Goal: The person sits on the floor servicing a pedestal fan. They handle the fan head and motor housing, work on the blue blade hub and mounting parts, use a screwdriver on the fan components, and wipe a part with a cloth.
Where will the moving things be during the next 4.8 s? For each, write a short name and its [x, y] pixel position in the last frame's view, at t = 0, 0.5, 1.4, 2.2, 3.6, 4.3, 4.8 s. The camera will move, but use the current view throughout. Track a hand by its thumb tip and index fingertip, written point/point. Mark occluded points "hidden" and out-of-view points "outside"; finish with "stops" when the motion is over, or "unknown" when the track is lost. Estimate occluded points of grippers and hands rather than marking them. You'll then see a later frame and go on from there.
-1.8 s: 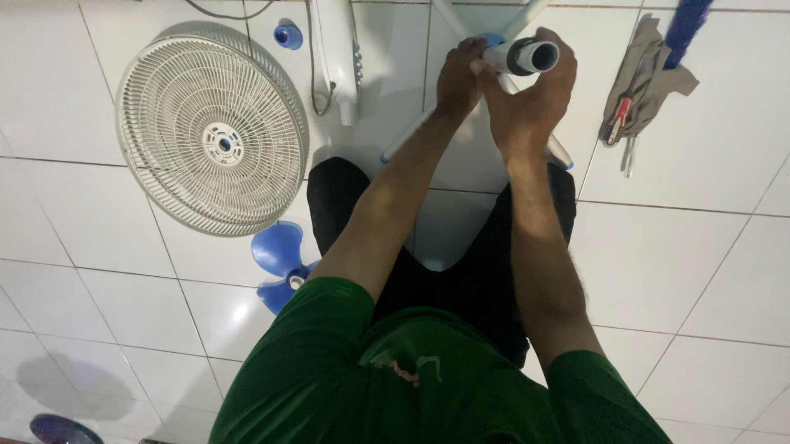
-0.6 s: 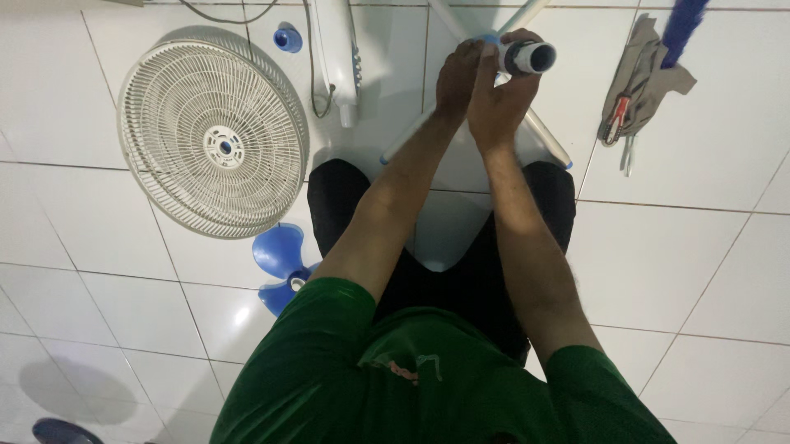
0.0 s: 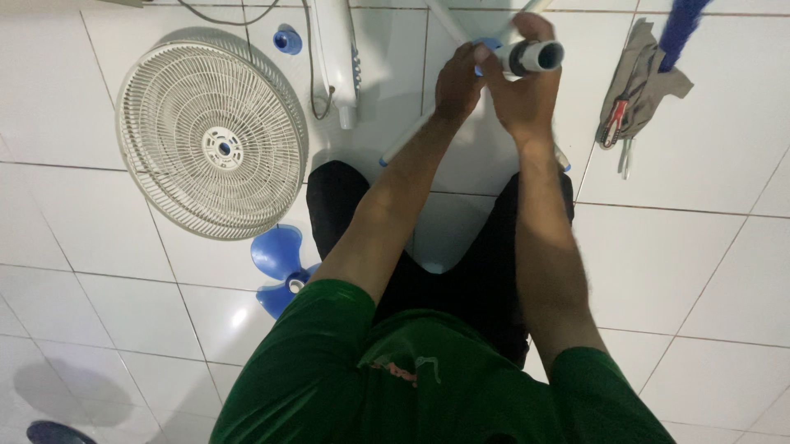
right hand: [484, 56]/[513, 32] [491, 67]/[510, 42] [485, 60]/[533, 34] [491, 61]/[516, 46] [494, 58]/[510, 50] [496, 51]/[512, 50] [501, 50]/[534, 47]

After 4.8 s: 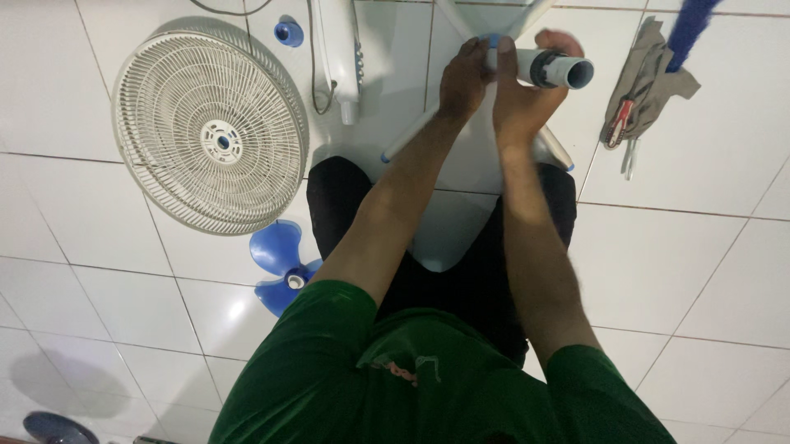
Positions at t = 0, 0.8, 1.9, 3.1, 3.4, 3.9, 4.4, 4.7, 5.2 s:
white telescopic fan pole: [536, 67] [529, 63] [537, 62] [535, 64] [537, 67] [541, 64] [550, 74] [547, 66] [549, 53]
right hand: [508, 47]/[541, 44] [503, 46]/[521, 37] [500, 57]/[522, 53] [505, 63]/[538, 44] [514, 72]/[544, 40] [506, 59]/[529, 59] [513, 68]/[534, 53] [510, 60]/[528, 54] [512, 57]/[544, 35]

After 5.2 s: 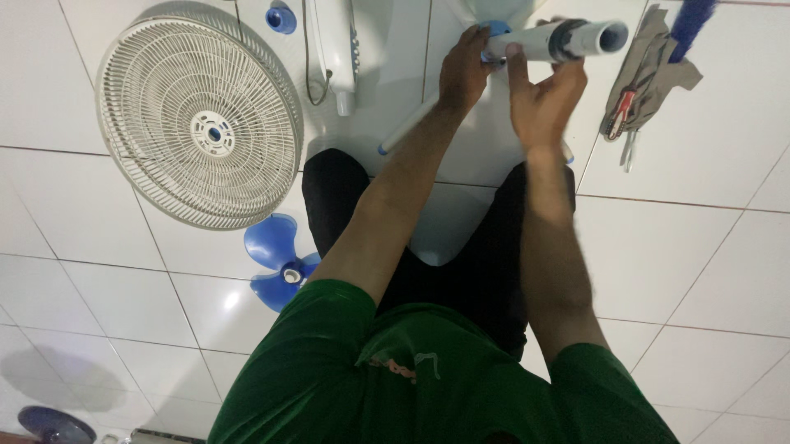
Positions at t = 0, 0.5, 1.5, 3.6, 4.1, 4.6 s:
white telescopic fan pole: [551, 42] [546, 59] [580, 42] [520, 125] [536, 102] [552, 78]
white cross-shaped fan base with blue hub: [495, 36] [495, 35] [495, 37] [485, 58] stops
left hand: [497, 62]/[487, 18] [499, 60]/[489, 18] [487, 48]/[492, 11] [515, 114]/[510, 153] [496, 75]/[511, 92] [469, 76]/[485, 73]
right hand: [513, 46]/[546, 23] [512, 67]/[532, 44] [534, 27]/[539, 28] unknown

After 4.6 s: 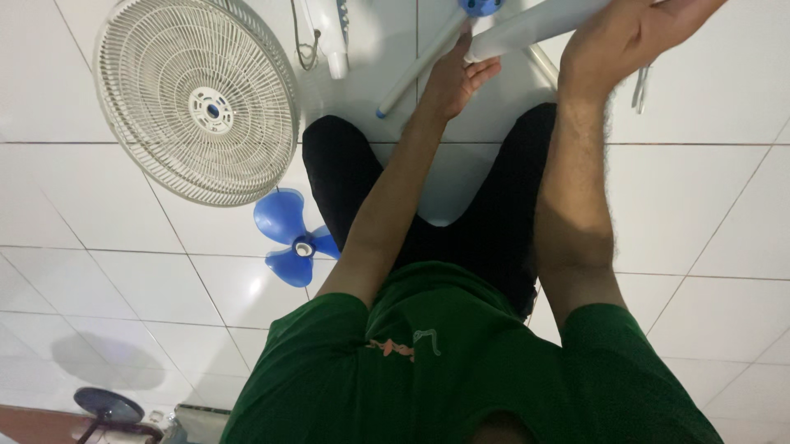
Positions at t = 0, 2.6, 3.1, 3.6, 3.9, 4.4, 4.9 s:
white telescopic fan pole: [553, 17] [374, 20] [359, 19] [355, 9] [347, 2] [344, 19] [344, 19]
white cross-shaped fan base with blue hub: [480, 4] [480, 4] [480, 4] [480, 4] outside [485, 1] [495, 24]
left hand: [465, 27]/[484, 22] [357, 91]/[367, 85] [356, 80]/[363, 80] [378, 82]/[348, 94] [372, 69]/[335, 86] [396, 90]/[357, 90] [421, 121]/[408, 111]

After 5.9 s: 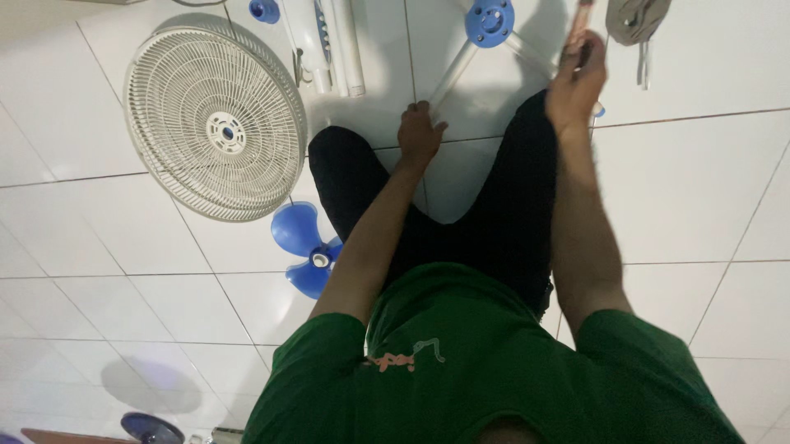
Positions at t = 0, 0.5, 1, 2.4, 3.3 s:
red-handled screwdriver: [580, 22] [542, 38] [508, 70] [554, 94] [553, 109]
left hand: [442, 120]/[426, 104] [430, 114]/[420, 111] [467, 47]/[475, 31] [501, 80]/[495, 78] [485, 82]/[488, 81]
right hand: [578, 38]/[578, 31] [538, 69]/[538, 52] [518, 94]/[511, 77] [555, 102]/[582, 72] [556, 114]/[567, 101]

